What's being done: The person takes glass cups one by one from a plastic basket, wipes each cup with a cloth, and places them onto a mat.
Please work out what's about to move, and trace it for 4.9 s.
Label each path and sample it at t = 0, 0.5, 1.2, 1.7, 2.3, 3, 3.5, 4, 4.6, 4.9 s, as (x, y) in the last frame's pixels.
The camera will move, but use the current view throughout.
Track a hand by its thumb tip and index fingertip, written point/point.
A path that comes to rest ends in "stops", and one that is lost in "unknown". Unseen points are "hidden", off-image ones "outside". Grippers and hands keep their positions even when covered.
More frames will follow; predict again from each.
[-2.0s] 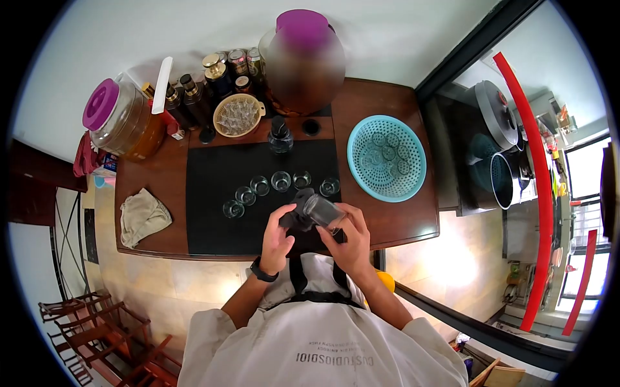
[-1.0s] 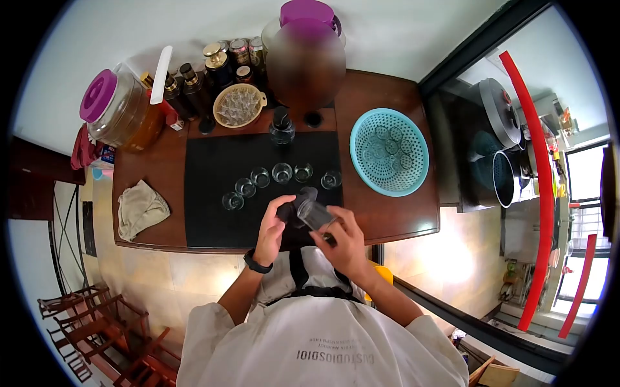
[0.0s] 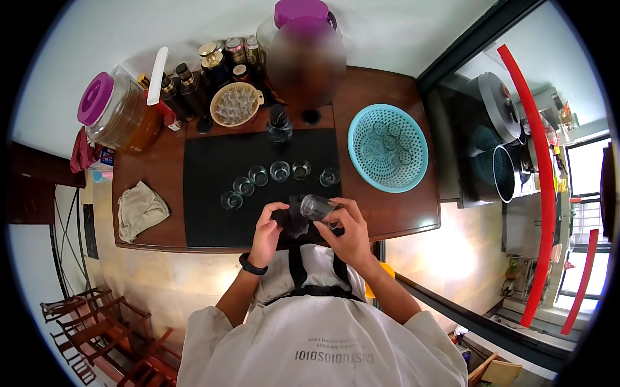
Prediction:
small clear glass cup: (319, 209) (313, 211) (318, 202) (312, 182) (317, 172) (316, 159) (313, 158) (312, 165) (314, 171) (311, 172)
right hand: (320, 224)/(330, 220) (314, 225)/(325, 221) (316, 211)/(323, 204) (311, 196)/(314, 189) (315, 181)/(322, 177) (315, 168)/(320, 164) (313, 167)/(318, 163) (312, 174)/(320, 170) (313, 181)/(320, 178) (311, 181)/(318, 178)

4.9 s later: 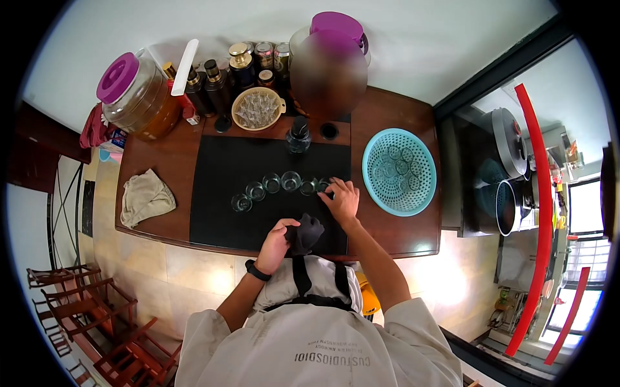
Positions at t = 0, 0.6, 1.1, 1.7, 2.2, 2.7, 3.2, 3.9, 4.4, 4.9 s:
dark gray wiping cloth: (305, 234) (303, 234) (304, 234) (303, 234) (307, 237) (331, 235) stops
right hand: (322, 195)/(330, 193) (321, 199)/(329, 196) (320, 203)/(327, 196) (332, 209)/(345, 188) (304, 242)/(308, 224) (337, 238)/(343, 232) (337, 236)/(344, 232) (337, 237)/(344, 232) (337, 236)/(344, 231) (379, 184)/(386, 177)

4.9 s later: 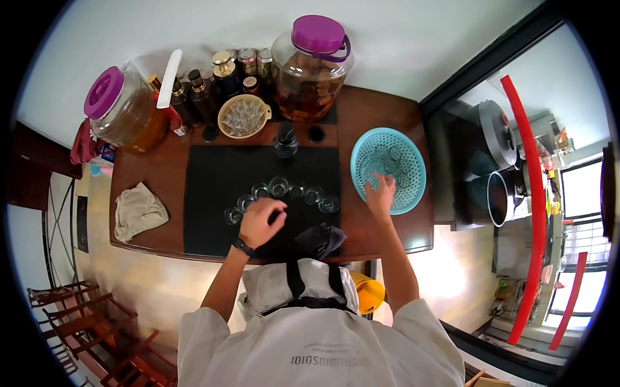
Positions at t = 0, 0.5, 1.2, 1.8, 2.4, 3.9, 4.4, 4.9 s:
dark gray wiping cloth: (321, 239) (331, 237) (322, 236) (330, 224) (329, 252) (328, 246) (319, 244) (309, 237)
small clear glass cup: (374, 182) (381, 191) (352, 238) (330, 262) (331, 254) (329, 246) (325, 244) (324, 243)
left hand: (285, 217)/(283, 207) (328, 249)/(321, 240) (312, 225)/(316, 228) (331, 275)/(334, 242) (327, 263)/(330, 239) (328, 255)/(332, 225) (328, 257)/(334, 230) (324, 260)/(336, 234)
right hand: (368, 184)/(375, 176) (380, 197)/(382, 197) (359, 236)/(358, 229) (335, 258)/(344, 238) (326, 260)/(336, 239) (334, 248)/(339, 234) (331, 237)/(330, 229) (334, 232)/(327, 233)

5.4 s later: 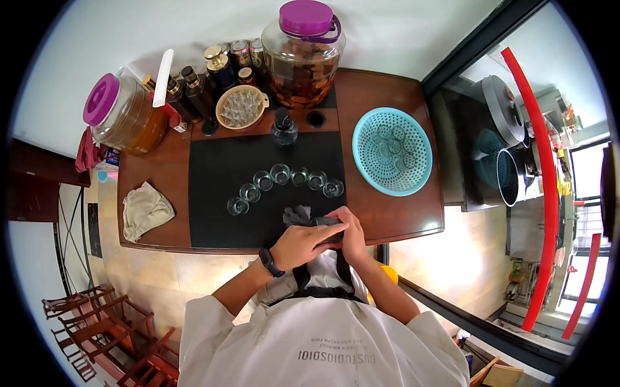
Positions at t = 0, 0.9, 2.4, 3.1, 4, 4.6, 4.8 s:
dark gray wiping cloth: (306, 221) (324, 232) (317, 234) (305, 240) (303, 221) stops
small clear glass cup: (327, 229) (329, 231) (322, 231) (311, 236) stops
left hand: (331, 249)/(343, 223) (335, 248)/(343, 217) (325, 247)/(326, 210) (308, 254)/(309, 218) (311, 231)/(306, 217) (295, 216)/(300, 214) (295, 217)/(300, 215)
right hand: (341, 213)/(332, 217) (340, 219)/(335, 217) (329, 227)/(328, 219) (321, 227)/(320, 219) (315, 242)/(322, 219) (311, 245)/(319, 219) (310, 246)/(319, 221)

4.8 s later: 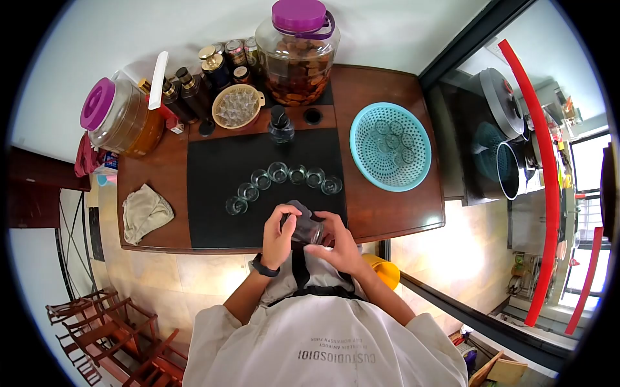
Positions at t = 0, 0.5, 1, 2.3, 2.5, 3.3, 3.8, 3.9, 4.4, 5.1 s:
small clear glass cup: (309, 230) (309, 230) (309, 230) (308, 234) (309, 234) (309, 231) (336, 213) (327, 219) (307, 233) (311, 231)
right hand: (308, 244)/(317, 219) (308, 245)/(316, 222) (311, 241)/(318, 219) (306, 244)/(313, 218) (307, 246)/(312, 222) (306, 246)/(316, 218) (331, 231)/(326, 214) (323, 237)/(324, 216) (310, 248)/(313, 219) (311, 247)/(317, 217)

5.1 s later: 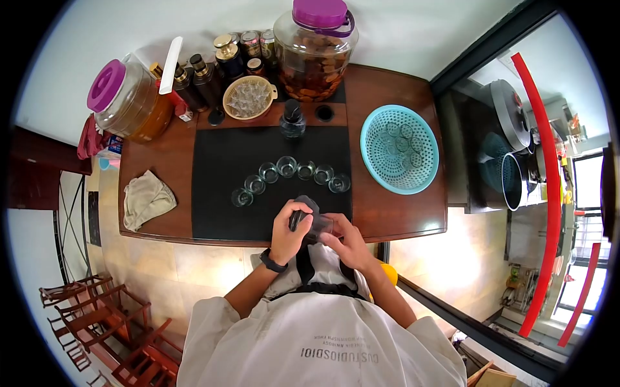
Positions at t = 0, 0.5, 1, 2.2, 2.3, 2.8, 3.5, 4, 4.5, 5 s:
dark gray wiping cloth: (306, 215) (304, 214) (303, 212) (312, 203) (311, 201) (308, 217) (305, 204) (320, 217) (310, 218) (307, 215)
small clear glass cup: (320, 227) (318, 228) (315, 231) (330, 213) (331, 211) (318, 234) (321, 222) (319, 225) (362, 208) (352, 200)
left hand: (309, 216)/(308, 212) (305, 215)/(304, 213) (303, 214)/(302, 212) (312, 223)/(309, 197) (313, 221)/(308, 198) (306, 215)/(307, 209) (317, 221)/(315, 200) (315, 225)/(314, 205) (306, 218)/(305, 205) (305, 218)/(304, 208)
right hand: (318, 244)/(325, 214) (315, 244)/(322, 214) (312, 244)/(322, 214) (325, 230)/(342, 207) (325, 229)/(343, 210) (311, 245)/(321, 227) (321, 235)/(333, 220) (337, 225)/(324, 224) (356, 213)/(369, 198) (346, 207)/(358, 191)

